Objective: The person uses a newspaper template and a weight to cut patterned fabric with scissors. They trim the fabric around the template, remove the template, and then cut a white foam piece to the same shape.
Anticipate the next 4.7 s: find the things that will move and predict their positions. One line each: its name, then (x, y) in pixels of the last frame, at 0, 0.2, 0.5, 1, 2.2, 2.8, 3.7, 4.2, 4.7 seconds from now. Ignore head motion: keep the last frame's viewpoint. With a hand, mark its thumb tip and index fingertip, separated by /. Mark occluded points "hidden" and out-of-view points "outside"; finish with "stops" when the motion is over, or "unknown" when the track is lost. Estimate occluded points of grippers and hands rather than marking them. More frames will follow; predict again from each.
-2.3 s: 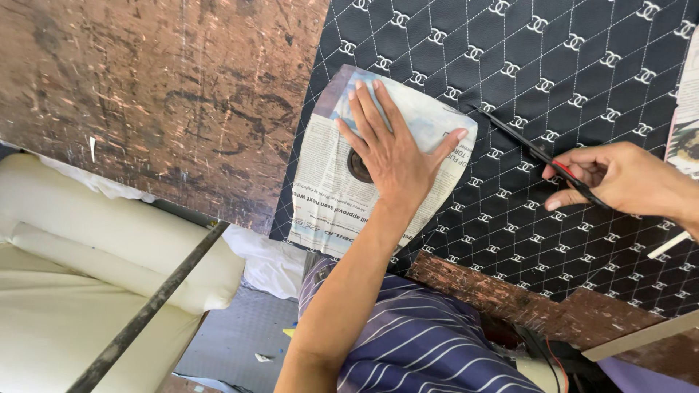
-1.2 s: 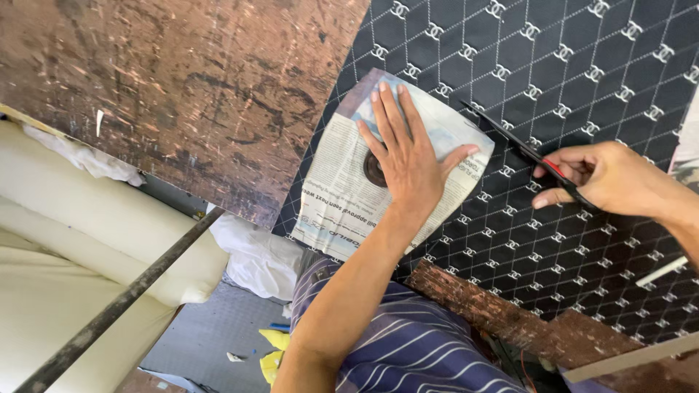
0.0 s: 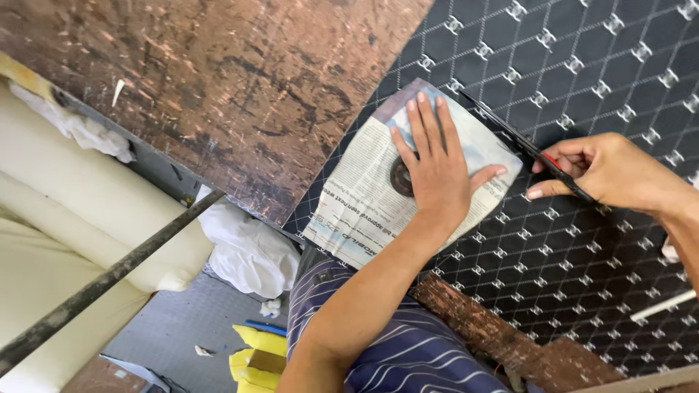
red and black scissors: (533, 151) (520, 146) (492, 132) (459, 104) (501, 122) (419, 127) (266, 238) (276, 235) (283, 236)
newspaper template with car ad: (410, 178) (410, 178) (410, 178) (410, 178) (410, 178) (334, 202) (238, 138) (168, 93) (168, 93)
round metal bearing weight: (403, 177) (403, 177) (403, 177) (403, 177) (403, 177) (403, 177) (334, 160) (203, 127) (203, 127)
black patterned fabric panel: hidden hidden hidden hidden hidden (208, 238) (144, 197) (84, 160) (84, 160)
left hand: (506, 171)/(434, 103) (502, 175)/(432, 107) (480, 166)/(414, 100) (455, 149)/(393, 87) (350, 194)/(322, 160) (254, 234)/(252, 225) unknown
right hand: (524, 192)/(538, 177) (513, 184)/(525, 166) (491, 174)/(505, 154) (463, 146)/(476, 129) (471, 176)/(492, 149) (410, 167)/(429, 144) (242, 268)/(260, 250) (247, 264)/(260, 255) (256, 256)/(272, 247)

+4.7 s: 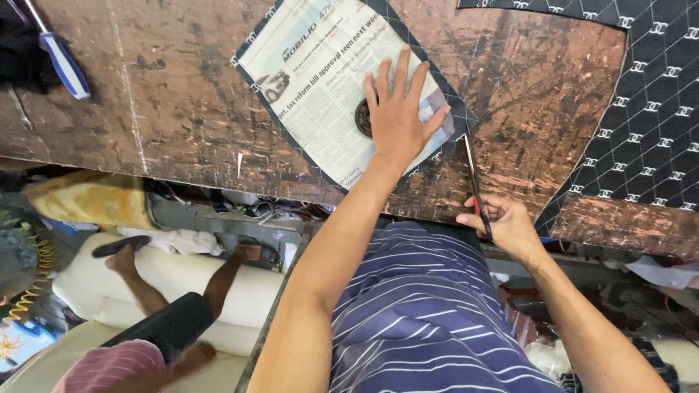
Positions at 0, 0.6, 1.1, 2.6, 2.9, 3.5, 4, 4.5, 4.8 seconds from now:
red and black scissors: (476, 188) (474, 182) (473, 182) (478, 157) (478, 149) (479, 135) (481, 127) (466, 97) (462, 86)
black patterned fabric panel: (446, 93) (446, 93) (446, 93) (446, 93) (446, 93) (446, 93) (446, 93) (413, 36) (413, 35)
left hand: (445, 109)/(424, 65) (446, 118)/(422, 66) (447, 117)/(423, 65) (450, 121)/(426, 61) (449, 122)/(426, 60) (450, 122)/(426, 60) (433, 75)/(411, 50) (410, 43)/(393, 21) (410, 44)/(393, 20)
right hand: (461, 220)/(466, 208) (459, 217)/(468, 206) (457, 216)/(466, 206) (464, 196)/(475, 186) (466, 187)/(477, 177) (469, 173)/(480, 160) (472, 166)/(483, 153) (460, 137)/(471, 123) (456, 128)/(469, 112)

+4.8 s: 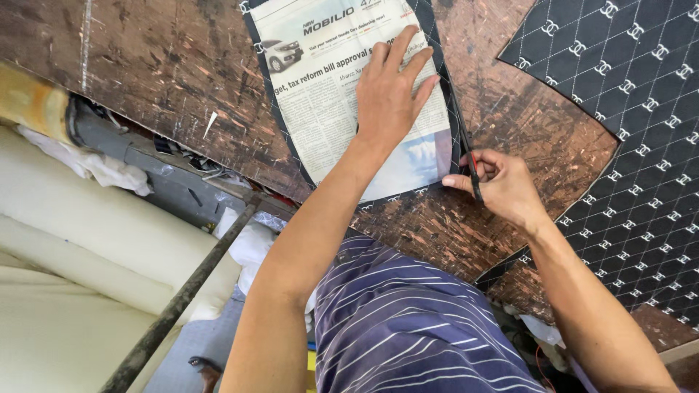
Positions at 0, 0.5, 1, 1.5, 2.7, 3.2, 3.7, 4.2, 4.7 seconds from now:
red and black scissors: (466, 144) (466, 141) (464, 126) (460, 107) (446, 72) (433, 54) (422, 44) (415, 29) (447, 20)
left hand: (434, 83)/(428, 52) (419, 73)/(425, 51) (407, 59)/(403, 11) (405, 59)/outside (398, 60)/outside (398, 62)/outside (397, 63)/outside (395, 64)/outside (398, 64)/outside
right hand: (447, 184)/(462, 170) (447, 179)/(460, 170) (445, 168)/(461, 158) (441, 151)/(456, 140) (422, 108)/(434, 97) (407, 95)/(424, 87) (393, 82)/(409, 78) (388, 71)/(406, 66) (414, 62)/(431, 63)

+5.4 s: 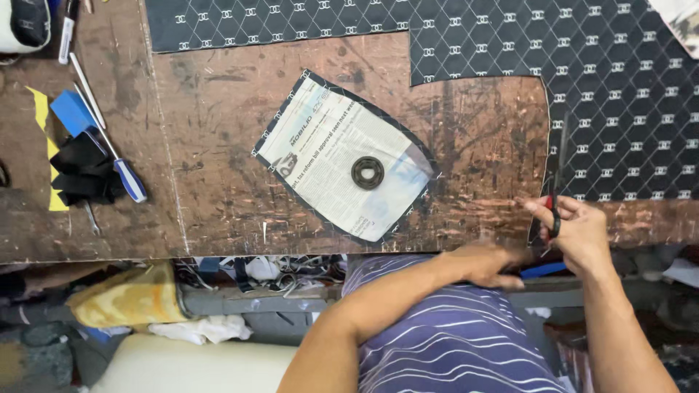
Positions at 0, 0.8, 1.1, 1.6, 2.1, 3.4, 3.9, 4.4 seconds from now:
red and black scissors: (556, 191) (499, 183) (499, 183) (499, 183) (499, 183) (499, 183) (499, 183) hidden
newspaper template with car ad: (345, 158) (345, 158) (337, 157) (293, 134) (579, 95) outside outside outside
round metal bearing weight: (367, 172) (367, 172) (380, 175) (622, 187) outside outside stops
left hand: (517, 280)/(521, 249) (324, 198)/(262, 196) (327, 199)/(280, 187) (269, 170)/(267, 175) (695, 134)/(686, 122) outside outside outside
right hand: (530, 208)/(535, 205) (374, 205)/(382, 168) (370, 200)/(373, 159) (598, 186)/(643, 165) outside outside unknown

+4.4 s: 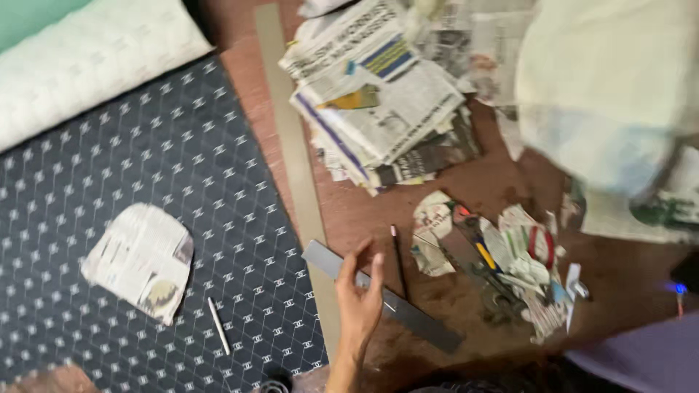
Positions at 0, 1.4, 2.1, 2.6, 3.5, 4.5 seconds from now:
newspaper template with car ad: (606, 87) (661, 222) (635, 182) (629, 190) stops
green coffee mug: hidden (639, 171) outside (635, 181) stops
black smartphone: (679, 265) (679, 265) (679, 265) (679, 265) outside outside
left hand: (382, 257)/(370, 237) (637, 217)/(634, 207) (589, 176)/(572, 166) (469, 272)/(467, 245) (291, 316)/(281, 301) (292, 337)/(283, 321)
right hand: (665, 36)/(669, 28) (617, 204)/(621, 202) outside (615, 212)/(615, 208) (674, 245)/outside outside

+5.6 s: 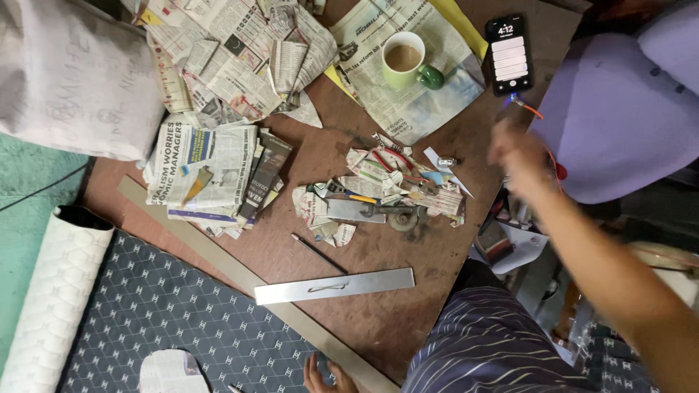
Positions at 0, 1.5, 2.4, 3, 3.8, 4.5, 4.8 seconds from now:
left hand: (326, 358)/(309, 352) (379, 345)/(376, 343) (378, 336)/(373, 338) (373, 339)/(370, 342) (356, 382)/(350, 379) outside outside
right hand: (498, 127)/(496, 144) (386, 341)/(387, 335) (378, 332)/(377, 329) (379, 336)/(375, 333) (389, 384)/(352, 374) outside outside

